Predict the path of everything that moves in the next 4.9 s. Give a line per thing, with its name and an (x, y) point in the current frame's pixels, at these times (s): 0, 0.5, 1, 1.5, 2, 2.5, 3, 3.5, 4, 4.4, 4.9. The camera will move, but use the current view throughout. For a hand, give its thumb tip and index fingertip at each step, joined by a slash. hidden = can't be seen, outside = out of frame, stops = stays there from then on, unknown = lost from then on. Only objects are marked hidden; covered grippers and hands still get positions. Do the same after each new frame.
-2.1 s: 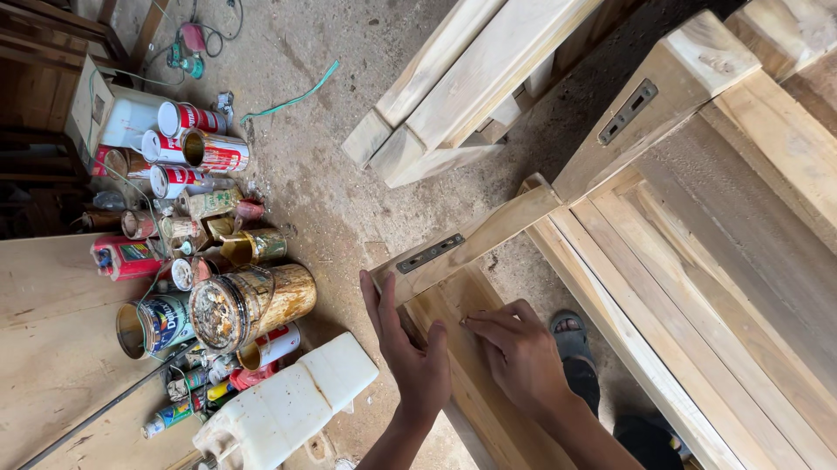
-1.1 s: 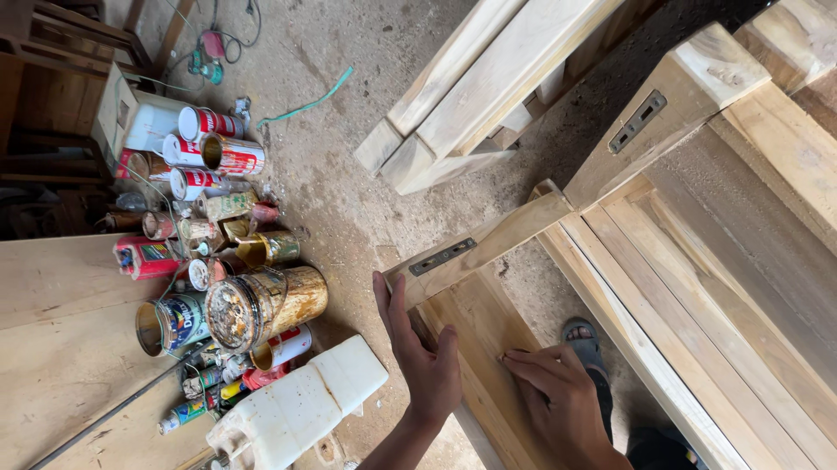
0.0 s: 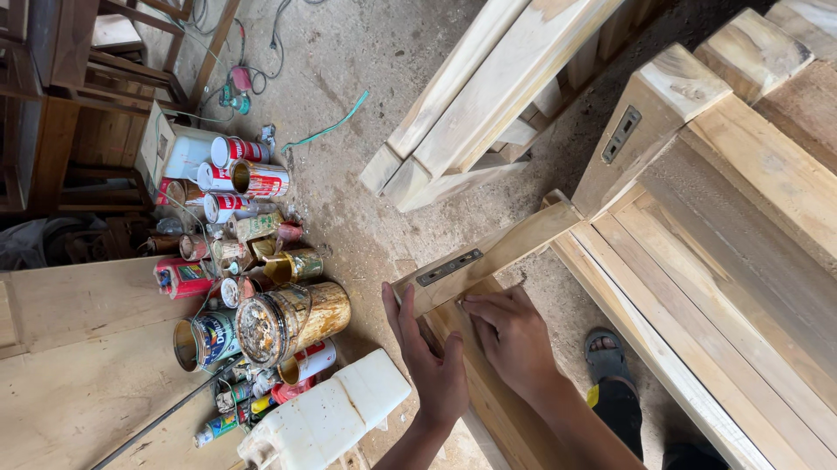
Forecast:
small piece of sandpaper: (463, 302) (486, 337) (468, 324) (459, 319) (473, 337) (456, 307) (482, 343) (491, 355) (523, 387) (497, 331) (502, 340)
right hand: (482, 328)/(474, 314) (489, 341)/(479, 324) (483, 341)/(473, 328) (483, 347)/(473, 333) (483, 346)/(470, 329) (474, 335)/(465, 321) (492, 355)/(477, 337) (504, 368)/(490, 354) (535, 407)/(524, 388) (512, 351)/(501, 333) (506, 343)/(494, 330)

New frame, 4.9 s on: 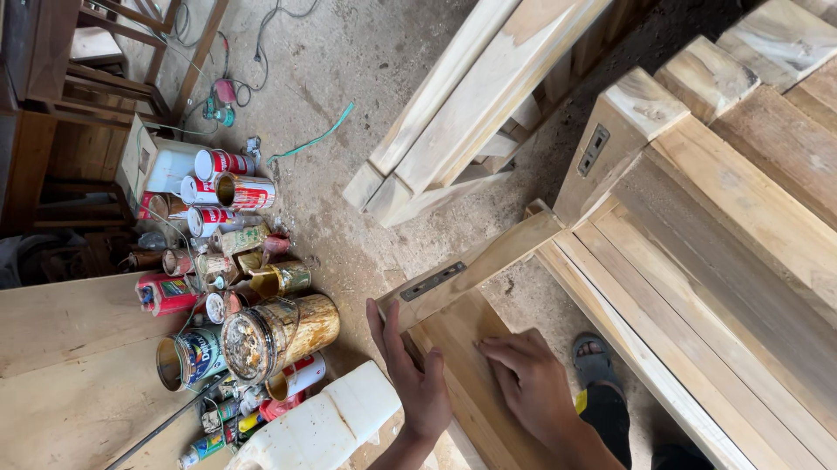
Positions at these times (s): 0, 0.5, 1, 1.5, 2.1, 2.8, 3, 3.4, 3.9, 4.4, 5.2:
small piece of sandpaper: (480, 345) (456, 330) (440, 317) (476, 359) (485, 363) (503, 335) (509, 330) (487, 332) (464, 325) (459, 327) (484, 359)
left hand: (432, 351)/(394, 301) (429, 352)/(392, 304) (428, 356)/(394, 306) (430, 356)/(398, 308) (438, 345)/(405, 295) (439, 348)/(408, 300) (438, 349)/(407, 301) (438, 349)/(408, 299) (438, 348)/(407, 300) (435, 350)/(407, 303) (438, 352)/(413, 304)
right hand: (484, 348)/(473, 335) (470, 343)/(461, 332) (462, 342)/(451, 329) (490, 374)/(480, 359) (503, 393)/(469, 352) (512, 355)/(483, 315) (523, 346)/(507, 305) (485, 339)/(485, 324) (473, 341)/(463, 325) (477, 346)/(466, 332) (492, 374)/(485, 358)

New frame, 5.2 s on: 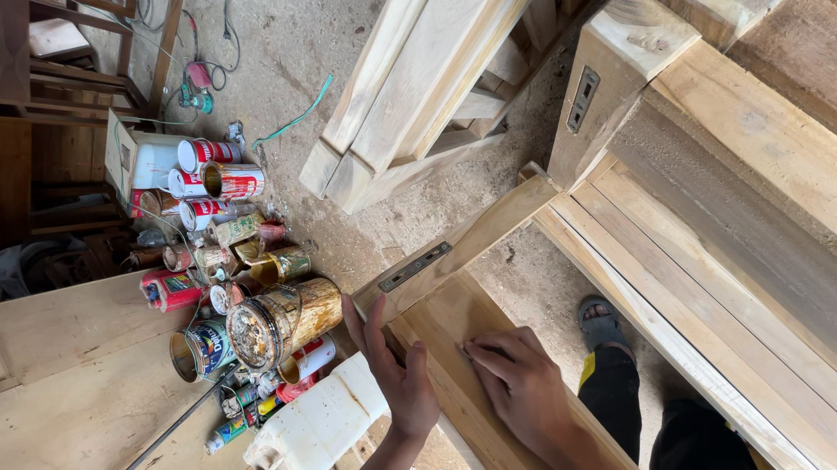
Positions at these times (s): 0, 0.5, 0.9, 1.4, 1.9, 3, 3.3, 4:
small piece of sandpaper: (467, 347) (462, 336) (508, 382) (562, 447) (526, 309) (482, 335) (520, 286) (565, 357)
right hand: (477, 363)/(468, 346) (469, 349)/(460, 334) (518, 396)/(507, 380) (552, 424)/(538, 388) (510, 315)/(501, 267) (485, 338)/(477, 334) (514, 286)/(496, 272) (564, 366)/(571, 341)

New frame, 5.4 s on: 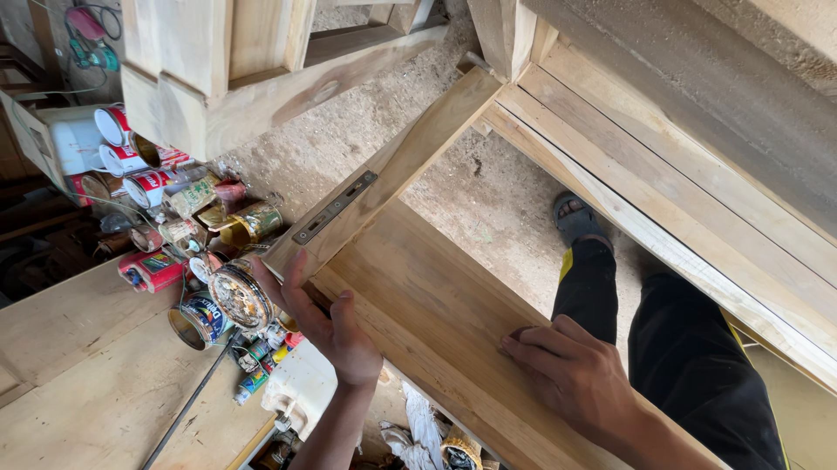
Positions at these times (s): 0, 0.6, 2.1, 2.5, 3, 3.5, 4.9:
small piece of sandpaper: (507, 342) (501, 345) (534, 371) (554, 390) (516, 370) (485, 341) (436, 310)
left hand: (344, 299)/(303, 252) (343, 298)/(305, 250) (345, 306)/(308, 261) (347, 308)/(309, 262) (346, 310)/(309, 267) stops
right hand: (517, 361)/(498, 338) (519, 367)/(499, 344) (546, 393)/(532, 372) (564, 410)/(550, 392) (532, 388)/(515, 369) (504, 359)/(493, 348) (458, 332)/(446, 321)

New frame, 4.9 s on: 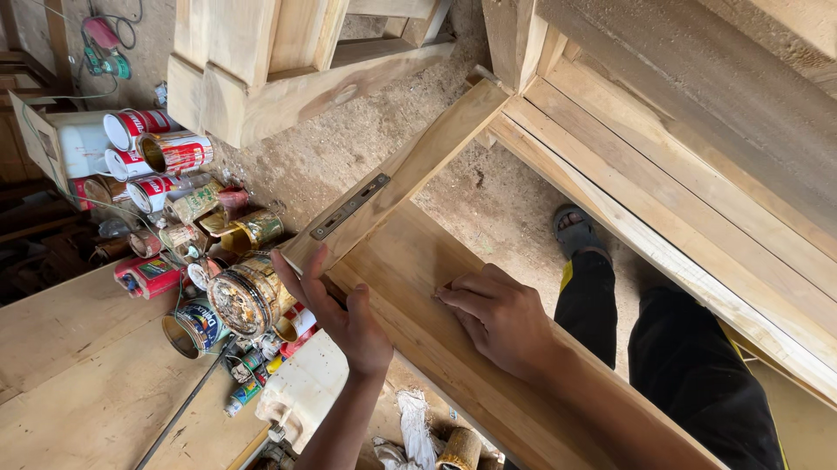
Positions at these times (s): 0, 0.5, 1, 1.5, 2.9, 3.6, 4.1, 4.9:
small piece of sandpaper: (441, 292) (446, 277) (467, 295) (484, 307) (470, 297) (458, 292) (481, 313) (485, 307)
right hand: (462, 314)/(451, 303) (476, 300)/(462, 289) (479, 306)/(463, 294) (487, 308)/(473, 299) (482, 311)/(470, 301) stops

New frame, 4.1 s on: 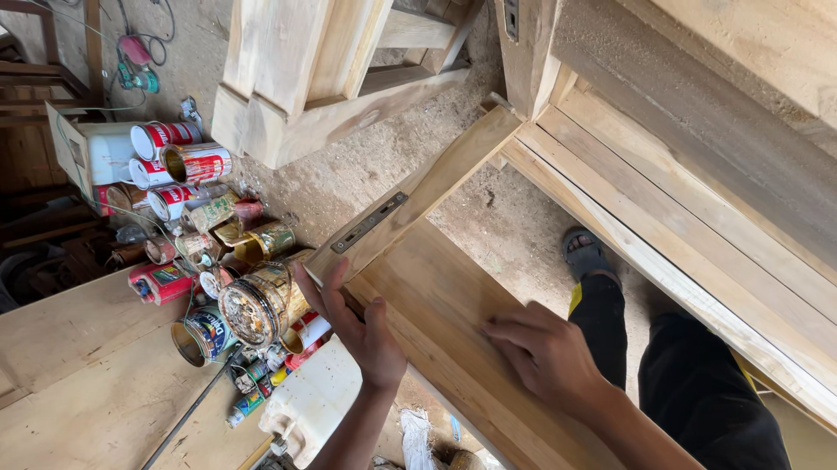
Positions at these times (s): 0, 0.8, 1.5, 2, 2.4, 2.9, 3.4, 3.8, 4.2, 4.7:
small piece of sandpaper: (487, 328) (490, 322) (484, 320) (500, 340) (514, 351) (518, 368) (548, 393) (525, 369) (539, 396) (501, 400)
right hand: (492, 333)/(479, 321) (491, 330)/(479, 316) (495, 336)/(483, 321) (504, 347)/(491, 331) (528, 369)/(516, 352) (528, 385)/(519, 368) (554, 411)/(543, 398) (540, 393)/(529, 376) (557, 424)/(546, 410) (522, 414)/(505, 404)

